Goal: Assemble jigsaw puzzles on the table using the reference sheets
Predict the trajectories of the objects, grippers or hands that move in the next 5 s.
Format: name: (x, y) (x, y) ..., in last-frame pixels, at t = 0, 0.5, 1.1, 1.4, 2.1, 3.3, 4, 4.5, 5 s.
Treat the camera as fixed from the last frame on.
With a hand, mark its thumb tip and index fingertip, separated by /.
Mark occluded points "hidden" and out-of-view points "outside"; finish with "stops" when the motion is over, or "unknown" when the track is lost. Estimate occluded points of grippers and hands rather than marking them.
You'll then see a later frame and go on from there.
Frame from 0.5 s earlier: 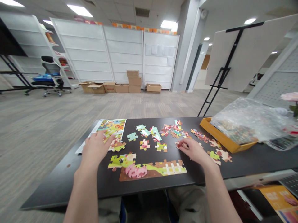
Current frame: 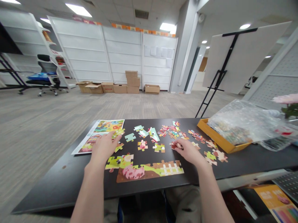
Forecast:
white fence puzzle piece: (196, 146) (196, 146) (196, 146) (196, 146) hidden (193, 146) (188, 139) (185, 158) (187, 158)
left hand: (119, 135)/(113, 134) (116, 139)/(111, 138) (128, 140)/(127, 135) (141, 146)/(140, 144) (143, 149)/(142, 147) (141, 150)/(141, 145) (144, 148)/(145, 146) (153, 153)/(154, 151) (160, 160)/(160, 156)
right hand: (177, 148)/(174, 146) (172, 148)/(171, 149) (170, 148)/(170, 140) (170, 148)/(170, 146) (185, 143)/(185, 141) (192, 146)/(196, 143) (188, 141)/(188, 138) (184, 155)/(179, 149) (184, 155)/(183, 154)

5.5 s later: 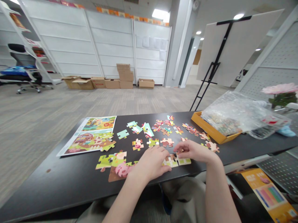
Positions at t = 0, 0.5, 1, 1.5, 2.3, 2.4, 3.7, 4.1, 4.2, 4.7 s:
pale pink puzzle piece: (205, 136) (205, 136) (205, 136) (205, 136) (205, 136) (205, 136) (203, 136) (203, 136) (203, 135) (174, 143)
brown and cream puzzle piece: (185, 150) (185, 150) (184, 144) (180, 137) (185, 142) (185, 142) (185, 142) (185, 142) (185, 142) hidden
left hand: (171, 171)/(168, 160) (172, 169)/(176, 161) (172, 168)/(175, 162) (157, 152)/(161, 152) (136, 146)/(136, 142) (135, 146)/(136, 142) (135, 142)/(135, 139) (149, 148)/(151, 145) (153, 151)/(155, 149) (163, 158)/(162, 159)
right hand: (177, 156)/(175, 154) (177, 157)/(176, 155) (182, 139)/(183, 141) (177, 140)/(176, 140) (174, 142)/(174, 143) (172, 143)/(172, 143) (199, 135)/(203, 134) (200, 137)/(204, 131) (202, 137)/(206, 130) (176, 139)/(176, 137)

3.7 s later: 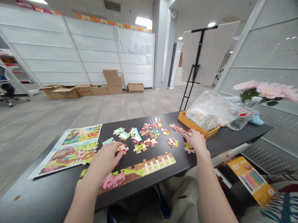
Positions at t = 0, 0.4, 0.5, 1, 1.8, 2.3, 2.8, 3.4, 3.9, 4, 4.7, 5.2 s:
pale pink puzzle piece: (188, 134) (188, 134) (188, 133) (158, 146) (152, 150) (146, 147) (144, 146) (149, 146) (164, 148) stops
left hand: (122, 149)/(122, 146) (136, 153)/(138, 150) (140, 156)/(142, 154) (150, 162)/(150, 162) (144, 154)/(146, 152) (144, 147)/(143, 145) (140, 146)/(139, 144) (145, 146)/(145, 144) (165, 169)/(162, 157) (167, 172)/(163, 157) (166, 169)/(164, 156) (165, 168)/(164, 156)
right hand: (185, 134)/(189, 132) (187, 135)/(190, 129) (188, 135)/(191, 128) (161, 141)/(162, 138) (155, 145)/(154, 143) (148, 142)/(148, 139) (149, 145)/(149, 143) (152, 145)/(151, 142) (166, 146)/(166, 144) (166, 147)/(166, 145) (167, 151)/(165, 146) (173, 137)/(172, 138)

